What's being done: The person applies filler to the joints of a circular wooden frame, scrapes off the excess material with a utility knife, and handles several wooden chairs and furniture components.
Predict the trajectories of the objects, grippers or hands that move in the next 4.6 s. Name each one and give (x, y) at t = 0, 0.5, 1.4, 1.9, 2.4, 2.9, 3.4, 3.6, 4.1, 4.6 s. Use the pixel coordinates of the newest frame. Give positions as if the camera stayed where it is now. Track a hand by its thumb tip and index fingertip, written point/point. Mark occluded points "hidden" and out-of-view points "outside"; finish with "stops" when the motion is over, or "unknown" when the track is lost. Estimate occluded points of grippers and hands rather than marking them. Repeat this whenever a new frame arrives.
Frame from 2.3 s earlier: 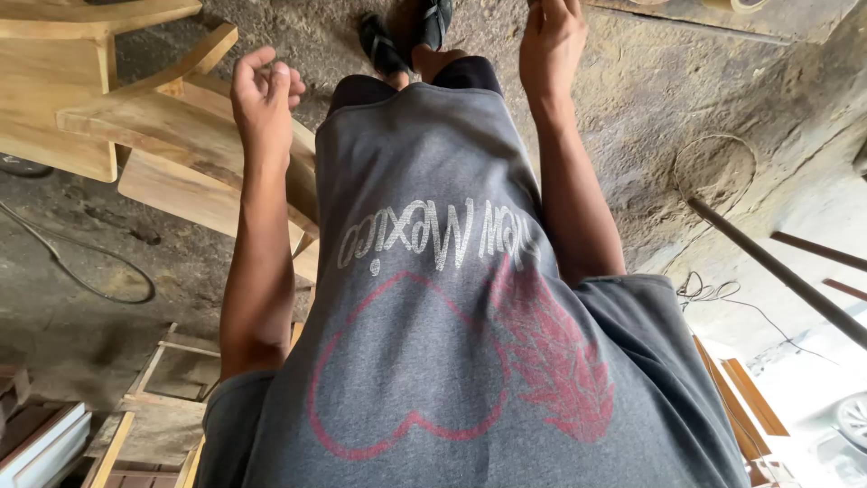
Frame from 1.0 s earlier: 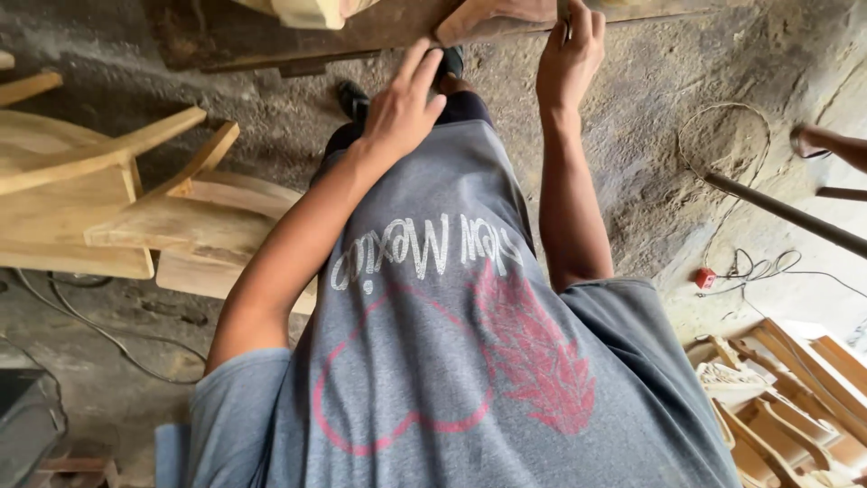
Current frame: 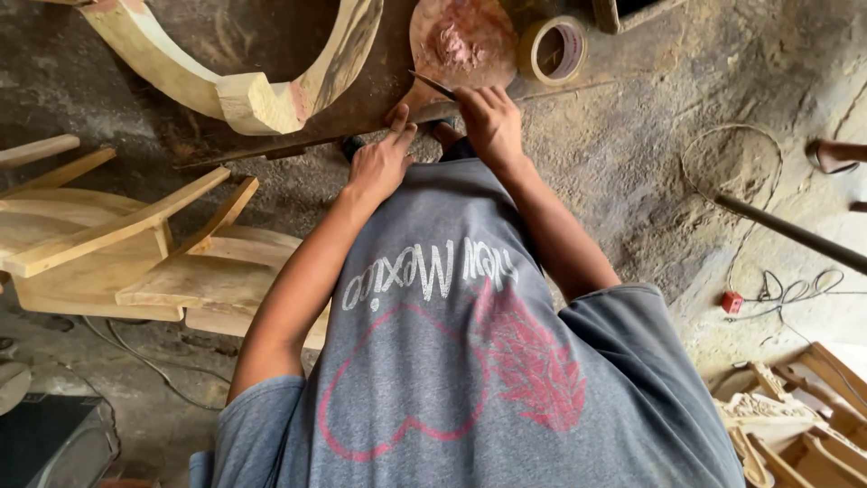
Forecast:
metal knife with dark handle: (439, 88) (482, 106) stops
left hand: (407, 162)/(411, 128) (431, 155)/(430, 132) (515, 39)/(511, 11) outside outside outside outside outside outside outside

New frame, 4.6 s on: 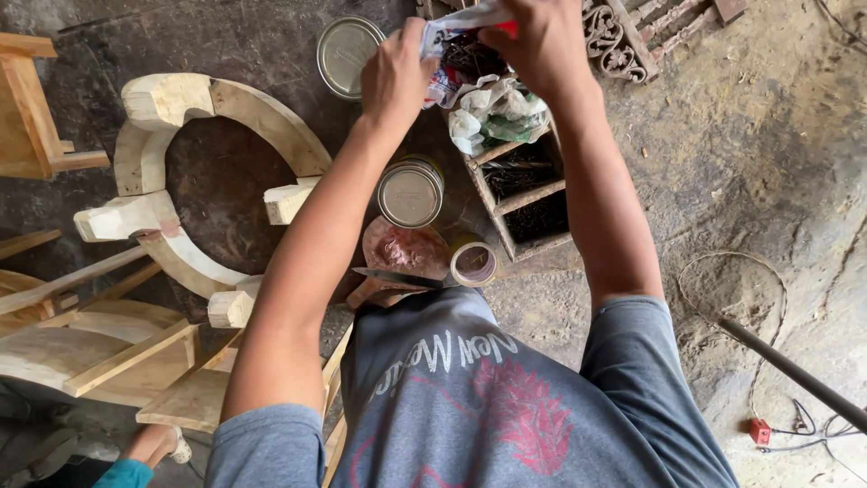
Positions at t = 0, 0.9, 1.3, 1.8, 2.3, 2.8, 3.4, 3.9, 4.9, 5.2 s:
white printed plastic bag of nails: (463, 54) (452, 53) (461, 51) (403, 63) (294, 142) (172, 230) (172, 230) hidden hidden hidden
red and blue plastic piece: hidden (503, 27) (546, 23) (593, 34) (364, 205) (276, 306) (213, 358) (209, 372) (157, 364) (171, 363)
left hand: (434, 54)/(421, 33) (416, 54)/(409, 52) (437, 69)/(425, 38) (499, 72)/(494, 13) (373, 235)/(372, 219) (276, 328)/(281, 331) (227, 368)/(231, 356) (161, 425)/(104, 379) (157, 380)/(167, 372) (169, 372)/(175, 370)

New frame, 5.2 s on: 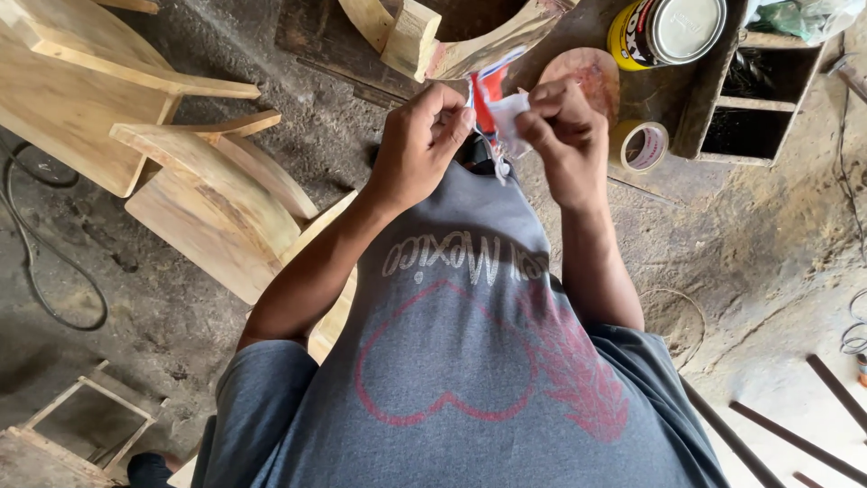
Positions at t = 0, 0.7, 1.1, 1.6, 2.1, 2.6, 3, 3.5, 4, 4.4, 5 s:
red and blue plastic piece: (494, 106) (516, 121) (491, 143) (454, 167) (446, 180) (448, 175) (400, 129) hidden hidden hidden hidden
narrow white and blue plastic strip: hidden hidden hidden hidden hidden hidden (486, 143) (566, 162) (502, 152) (468, 168) (471, 135)
left hand: (471, 113)/(462, 118) (516, 130)/(497, 55) (503, 113)/(483, 110) (453, 136)/(440, 139) (462, 145)/(454, 138) (455, 127)/(452, 134) (391, 73)/(395, 83) unknown
right hand: (523, 118)/(522, 118) (546, 94)/(538, 91) (525, 97)/(526, 93) (480, 168)/(481, 123) (468, 143)/(467, 117) (469, 148)/(476, 108) (527, 172)/(533, 167) (610, 127)/(610, 126) (511, 142)/(521, 121) (456, 151)/(461, 129) (483, 124)/(489, 122)

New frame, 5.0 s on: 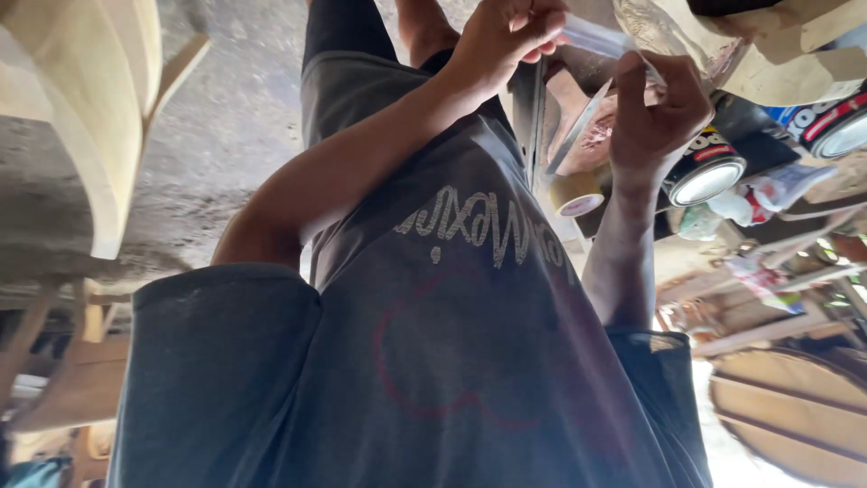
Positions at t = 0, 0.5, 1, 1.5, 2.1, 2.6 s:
narrow white and blue plastic strip: (599, 38) (652, 28) (663, 57) (625, 105) (636, 78) (624, 96)
left hand: (559, 19)/(559, 27) (577, 39)/(580, 4) (611, 38)/(613, 17) (604, 91)/(611, 83) (610, 55)/(620, 50) (618, 82)/(597, 72)
right hand: (632, 58)/(635, 62) (657, 34)/(653, 45) (681, 58)/(678, 67) (610, 105)/(628, 90) (634, 95)/(644, 94) (605, 95)/(619, 90)

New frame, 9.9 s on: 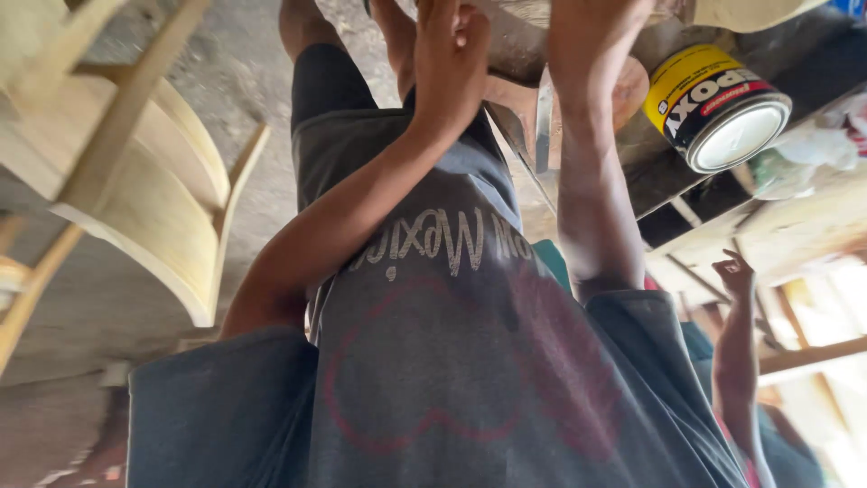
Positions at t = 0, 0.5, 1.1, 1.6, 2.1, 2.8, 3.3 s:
narrow white and blue plastic strip: hidden (526, 3) (543, 91) (531, 92) (539, 82) (574, 7) outside
left hand: (476, 19)/outside (466, 79)/(470, 72) (472, 142)/(495, 147) (447, 142)/(472, 150) (482, 145)/(485, 126) (498, 79)/(505, 66) outside

